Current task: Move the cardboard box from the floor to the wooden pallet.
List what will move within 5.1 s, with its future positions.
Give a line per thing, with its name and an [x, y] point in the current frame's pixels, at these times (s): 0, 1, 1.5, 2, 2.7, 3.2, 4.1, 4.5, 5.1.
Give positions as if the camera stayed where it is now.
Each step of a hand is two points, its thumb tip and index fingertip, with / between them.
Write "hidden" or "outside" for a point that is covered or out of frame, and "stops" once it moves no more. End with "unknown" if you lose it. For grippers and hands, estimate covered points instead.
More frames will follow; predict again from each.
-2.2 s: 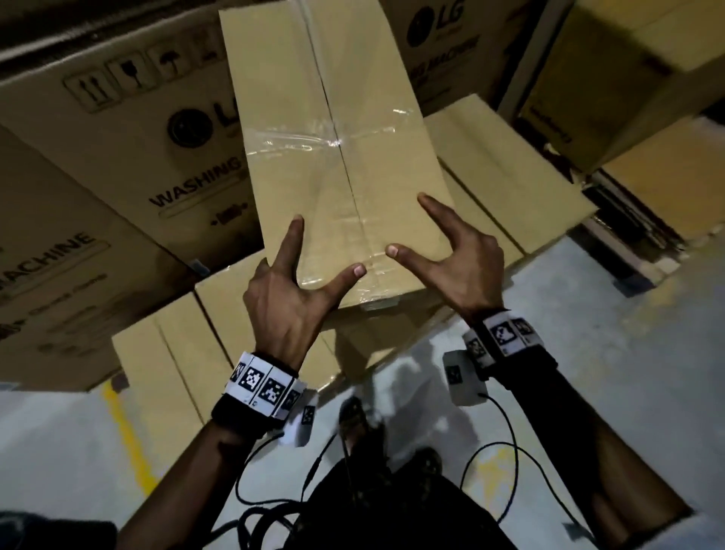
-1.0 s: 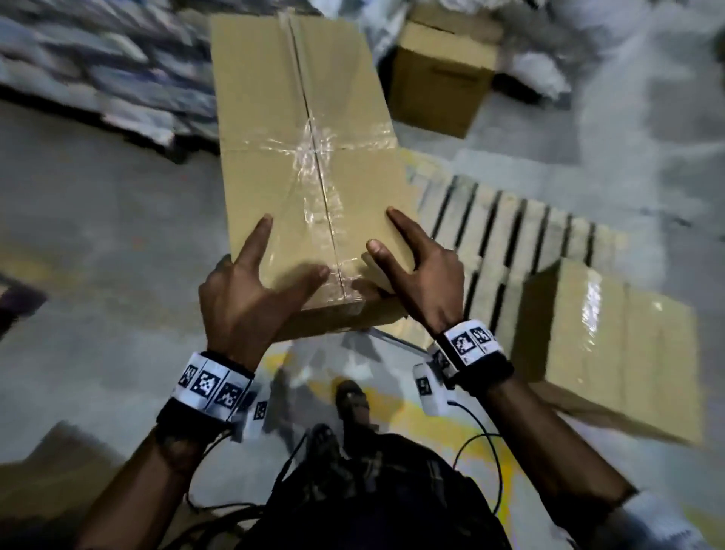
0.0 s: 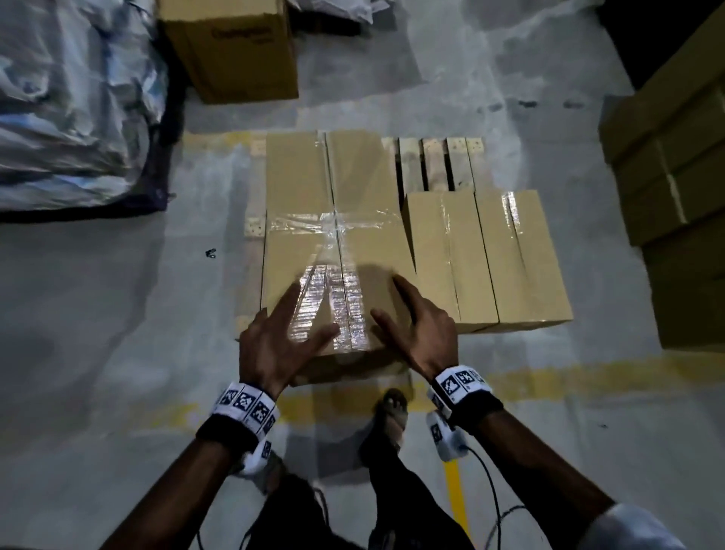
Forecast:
cardboard box with cross-shaped tape: [336, 238] [374, 254] [378, 261] [377, 265] [377, 264] [377, 259] stops
left hand: [335, 324]/[297, 280] [371, 313]/[353, 283] [374, 322]/[356, 291] [371, 327]/[356, 297] [358, 346]/[354, 302] [354, 334]/[356, 294] [356, 333]/[356, 291] [347, 324]/[349, 290] [323, 371]/[309, 347]
right hand: [378, 308]/[399, 274] [395, 307]/[407, 287] [399, 315]/[411, 296] [392, 330]/[408, 306] [420, 339]/[417, 303] [422, 330]/[418, 303] [421, 328]/[418, 303] [422, 325]/[417, 300] [374, 354]/[376, 328]

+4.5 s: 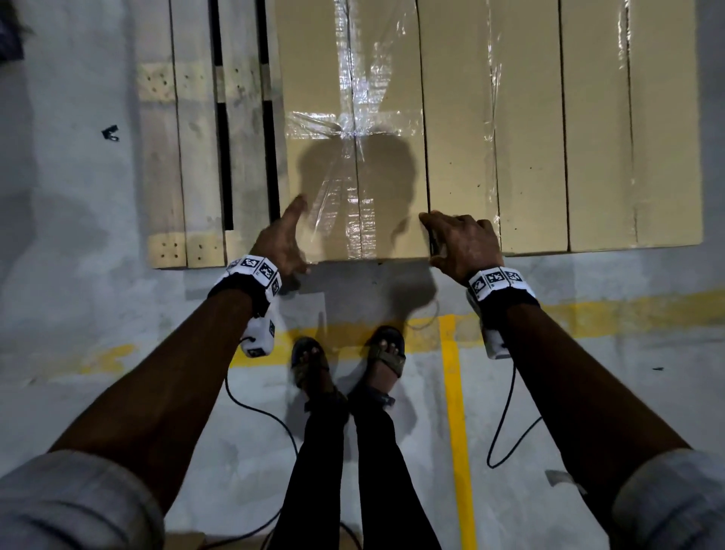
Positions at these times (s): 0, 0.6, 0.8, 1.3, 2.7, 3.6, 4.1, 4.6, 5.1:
left hand: [301, 257]/[302, 195] [180, 420]/[155, 354] outside/[55, 483] outside outside outside outside outside outside
right hand: [433, 259]/[427, 212] [305, 383]/[319, 307] outside/[146, 466] outside outside outside outside outside outside

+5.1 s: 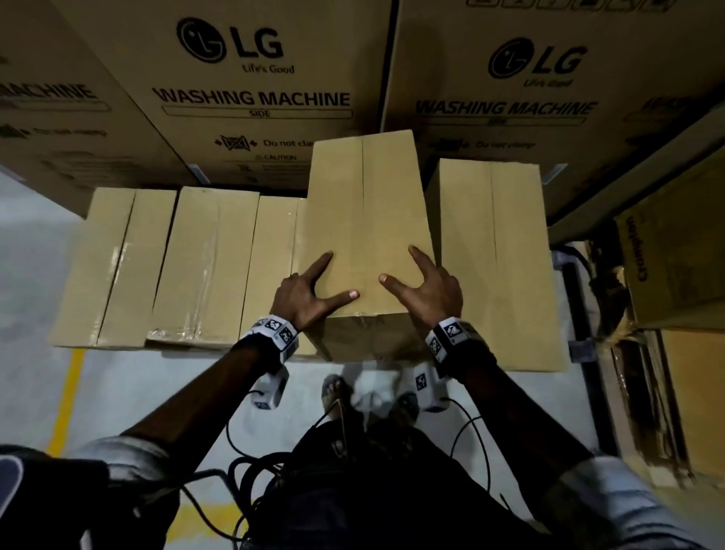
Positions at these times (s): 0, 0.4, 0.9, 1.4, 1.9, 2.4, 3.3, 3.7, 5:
cardboard box with straight tape seam: [365, 227] [344, 231] [309, 213] [158, 366] outside outside outside outside outside
left hand: [357, 286]/[327, 249] [343, 300]/[307, 257] [345, 308]/[275, 265] [244, 438]/[131, 447] outside outside outside outside outside
right hand: [384, 274]/[415, 246] [374, 285]/[406, 247] [380, 278]/[394, 216] [258, 392]/[240, 311] outside outside outside outside outside

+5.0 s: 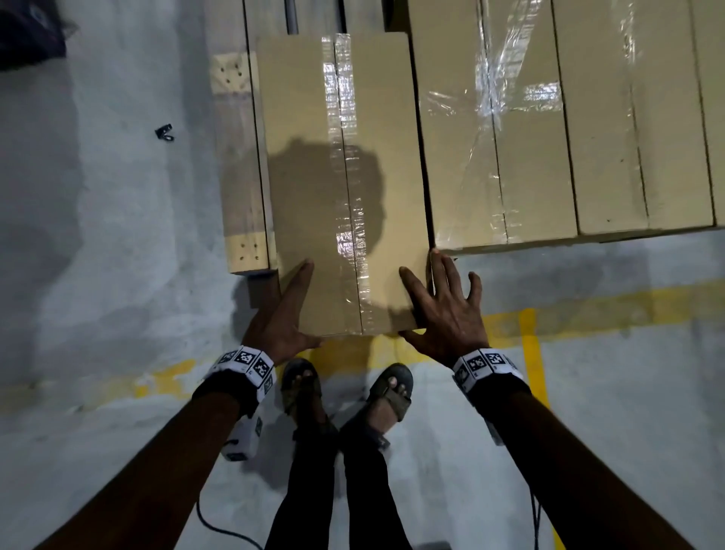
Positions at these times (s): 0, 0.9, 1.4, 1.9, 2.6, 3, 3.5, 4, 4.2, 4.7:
cardboard box with straight tape seam: [346, 184] [348, 149] [346, 137] [347, 131] [347, 130] [352, 130] [355, 126] [355, 120] stops
left hand: [325, 344]/[306, 261] [328, 304]/[306, 222] [325, 290]/[307, 204] [323, 276]/[305, 188] [326, 270]/[306, 187] [326, 270]/[313, 189] [329, 271]/[314, 190] [325, 272]/[301, 198] [333, 308]/[310, 234] outside/[413, 394]
right hand: [405, 337]/[410, 270] [430, 298]/[423, 238] [432, 283]/[438, 215] [433, 266]/[440, 202] [436, 260]/[440, 204] [441, 260]/[446, 205] [442, 259]/[447, 205] [476, 254]/[475, 206] [501, 278]/[512, 224] [573, 494]/[606, 389]

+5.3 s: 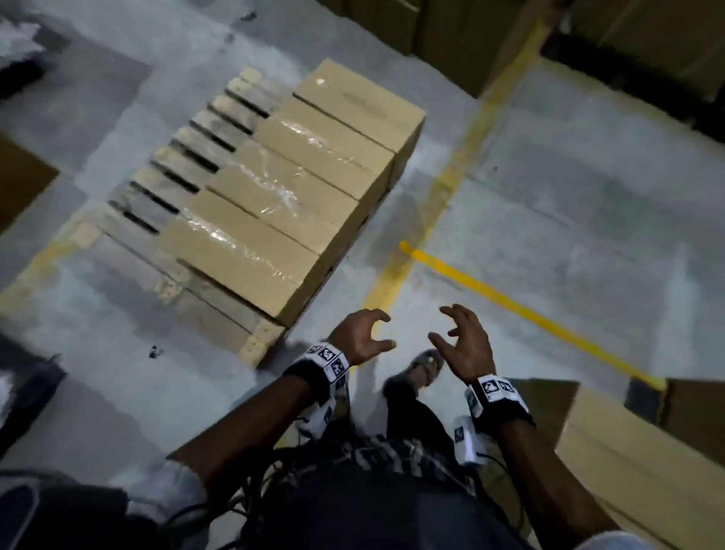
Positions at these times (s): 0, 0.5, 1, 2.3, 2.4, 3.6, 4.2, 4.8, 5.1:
left hand: [394, 342]/[385, 319] [521, 488]/[529, 458] outside outside outside outside outside unknown
right hand: [431, 337]/[439, 312] outside/[591, 543] outside outside outside outside unknown

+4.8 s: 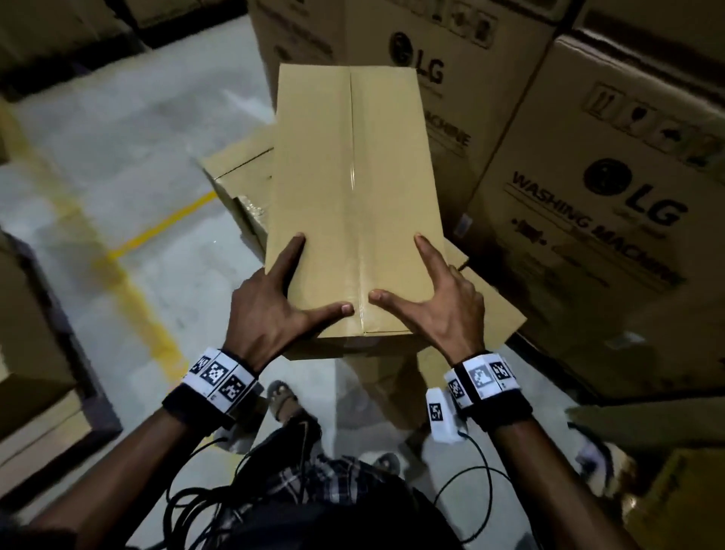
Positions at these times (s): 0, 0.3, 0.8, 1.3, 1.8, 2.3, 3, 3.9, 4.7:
cardboard box with straight tape seam: [355, 198] [206, 166] outside outside outside outside outside outside outside
left hand: [350, 303]/[300, 231] [212, 257]/[149, 208] outside outside outside outside outside [11, 426]/outside [34, 422]/outside
right hand: [374, 288]/[423, 231] [227, 239]/[269, 176] outside outside outside outside outside outside [23, 373]/outside

